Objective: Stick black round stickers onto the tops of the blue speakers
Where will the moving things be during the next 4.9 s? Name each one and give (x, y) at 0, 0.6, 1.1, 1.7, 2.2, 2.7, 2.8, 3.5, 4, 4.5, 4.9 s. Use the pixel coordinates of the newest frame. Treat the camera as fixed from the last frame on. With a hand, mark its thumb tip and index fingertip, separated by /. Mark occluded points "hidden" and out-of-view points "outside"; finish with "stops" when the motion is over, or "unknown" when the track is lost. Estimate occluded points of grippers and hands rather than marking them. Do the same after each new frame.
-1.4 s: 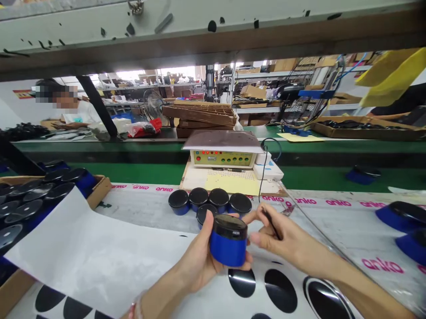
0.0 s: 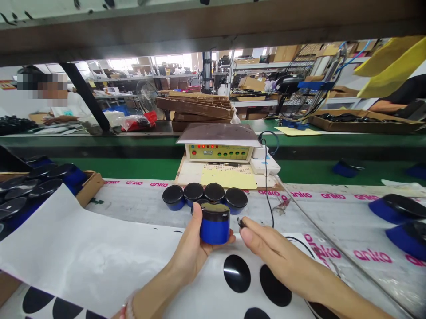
black test cable with plug: (242, 224) (244, 236) hidden hidden (282, 262) (385, 204) (400, 196) (237, 213) (239, 222) (266, 218) (285, 215)
blue speaker with black top: (215, 223) (222, 231) (230, 231) (228, 232) (259, 260) (238, 222) (237, 222) (236, 219) stops
blue speaker with black top: (395, 209) (395, 209) (395, 209) (395, 209) (395, 209) (395, 204) (395, 204) (215, 216) (217, 222) (235, 229) (233, 231)
left hand: (197, 203)/(222, 213) (233, 238)/(215, 210) (233, 247)/(233, 238) (238, 249)/(227, 233) (263, 260)/(258, 230) (239, 228)/(240, 204) (239, 226)/(241, 198) (202, 200)/(225, 205) (224, 232)/(209, 202) (233, 243)/(233, 235) (235, 245)/(231, 237)
right hand: (233, 242)/(249, 252) (243, 241)/(268, 260) (242, 236)/(237, 243) (242, 240)/(242, 248) (287, 272)/(284, 273) unknown

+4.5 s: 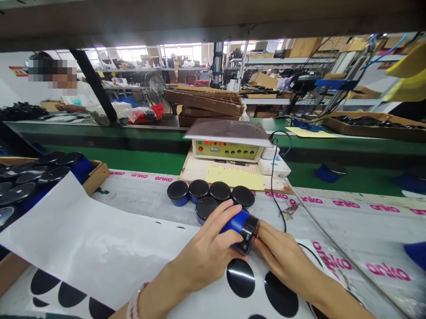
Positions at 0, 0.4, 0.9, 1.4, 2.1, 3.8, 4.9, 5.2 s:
black test cable with plug: (276, 223) (298, 222) (330, 220) (300, 221) (257, 222) (390, 211) (388, 192) outside
blue speaker with black top: (240, 230) (238, 232) (232, 234) (271, 206) (292, 212) stops
blue speaker with black top: hidden hidden (346, 174) (300, 196) (231, 227) (213, 215) (279, 230) (279, 230)
left hand: (239, 246)/(241, 239) (240, 248)/(238, 240) (238, 248)/(240, 210) (280, 222)/(270, 187) (218, 202)/(239, 206) (232, 221)/(210, 191) (215, 260)/(215, 235) (187, 243)/(188, 215)
right hand: (255, 235)/(251, 242) (257, 240)/(256, 248) (342, 225)/(330, 226) unknown

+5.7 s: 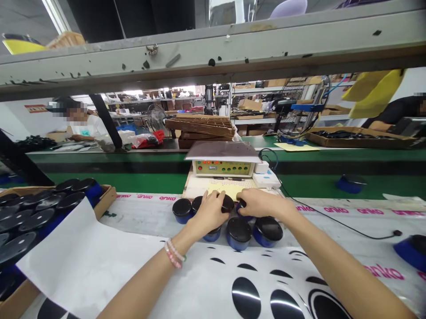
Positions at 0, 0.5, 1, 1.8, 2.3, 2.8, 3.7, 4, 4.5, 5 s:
black test cable with plug: (397, 233) (397, 233) (397, 233) (397, 233) (397, 233) (397, 233) (397, 233) (397, 233) (397, 233) (377, 216)
blue speaker with black top: (238, 233) (238, 233) (238, 231) (240, 227) (241, 225) hidden hidden (247, 225) stops
blue speaker with black top: (212, 232) (212, 232) (212, 222) (222, 236) (222, 236) (223, 236) (226, 237) (231, 233) stops
blue speaker with black top: (182, 210) (182, 210) (182, 210) (182, 210) (182, 210) (182, 210) (210, 218) stops
blue speaker with black top: (199, 205) (199, 205) (199, 205) (203, 207) (211, 209) (224, 232) (142, 213) stops
blue speaker with black top: (351, 183) (351, 183) (351, 183) (351, 183) (351, 183) (351, 183) (351, 183) (334, 183) (305, 263) (243, 278)
left hand: (228, 214)/(225, 193) (230, 224)/(219, 202) (221, 234)/(209, 207) (206, 219)/(206, 199) (223, 220)/(209, 190) (233, 246)/(233, 209) (210, 229)/(212, 202) (193, 232)/(193, 202) (260, 221)/(292, 240) (207, 238)/(230, 241)
right hand: (240, 212)/(242, 207) (238, 206)/(242, 203) (237, 236)/(233, 221) (231, 241)/(215, 214) (232, 224)/(221, 208) (230, 229)/(218, 208) (232, 234)/(222, 216) (304, 167)/(311, 160) (287, 228)/(264, 200) (356, 199)/(374, 211)

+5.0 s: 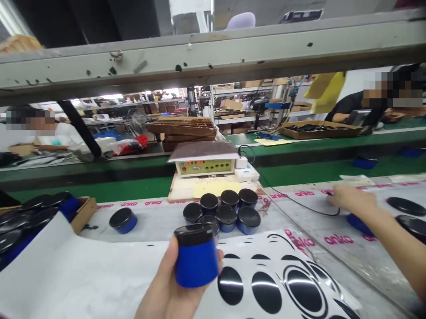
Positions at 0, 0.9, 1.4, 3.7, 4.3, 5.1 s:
black test cable with plug: (331, 195) (232, 235) hidden hidden hidden hidden
blue speaker with black top: (196, 255) (206, 243) (199, 234) (267, 216) stops
left hand: (182, 232)/(203, 231) (206, 240)/(212, 226) (227, 248)/(209, 207) (185, 253)/(186, 237) (193, 288)/(183, 250) (195, 226)/(197, 200)
right hand: (315, 183)/(328, 191) (242, 236)/(241, 241) (227, 231)/(224, 238) unknown

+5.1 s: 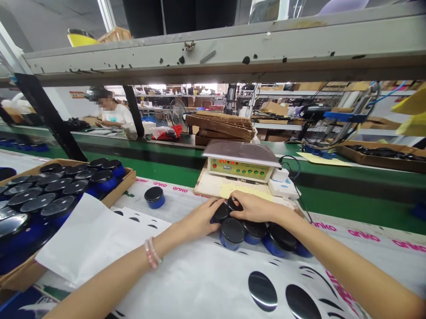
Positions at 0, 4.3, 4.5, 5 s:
black test cable with plug: hidden (313, 204) (289, 212) (367, 184)
blue speaker with black top: (220, 214) (177, 205) stops
blue speaker with black top: (235, 205) (212, 215) (218, 212) (241, 207)
blue speaker with black top: hidden (407, 204) (407, 204) (397, 204)
left hand: (219, 225)/(226, 199) (225, 202)/(218, 198) (230, 207)/(223, 206) (228, 211)/(224, 195)
right hand: (234, 214)/(237, 207) (297, 207)/(315, 213) (277, 215)/(290, 217) (342, 185)/(352, 188)

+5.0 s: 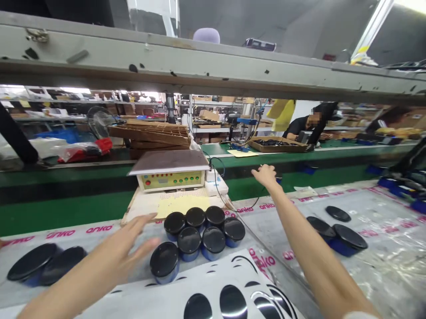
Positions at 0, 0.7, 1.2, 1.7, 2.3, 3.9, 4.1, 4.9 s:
black test cable with plug: (261, 169) (217, 198) (193, 262) (199, 264) hidden hidden (251, 249) (231, 242)
blue speaker with black top: (273, 181) (155, 256) hidden hidden hidden hidden hidden (160, 294)
left hand: (155, 239)/(156, 218) (179, 231)/(192, 198) (139, 253)/(174, 234) (180, 318)/(159, 237) (157, 292)/(159, 318) (172, 267)/(167, 221) (178, 274)/(188, 227) (177, 268)/(184, 229)
right hand: (250, 173)/(256, 174) (195, 217)/(213, 205) (203, 274)/(192, 273) (212, 267)/(195, 274) (197, 253)/(194, 271) unknown

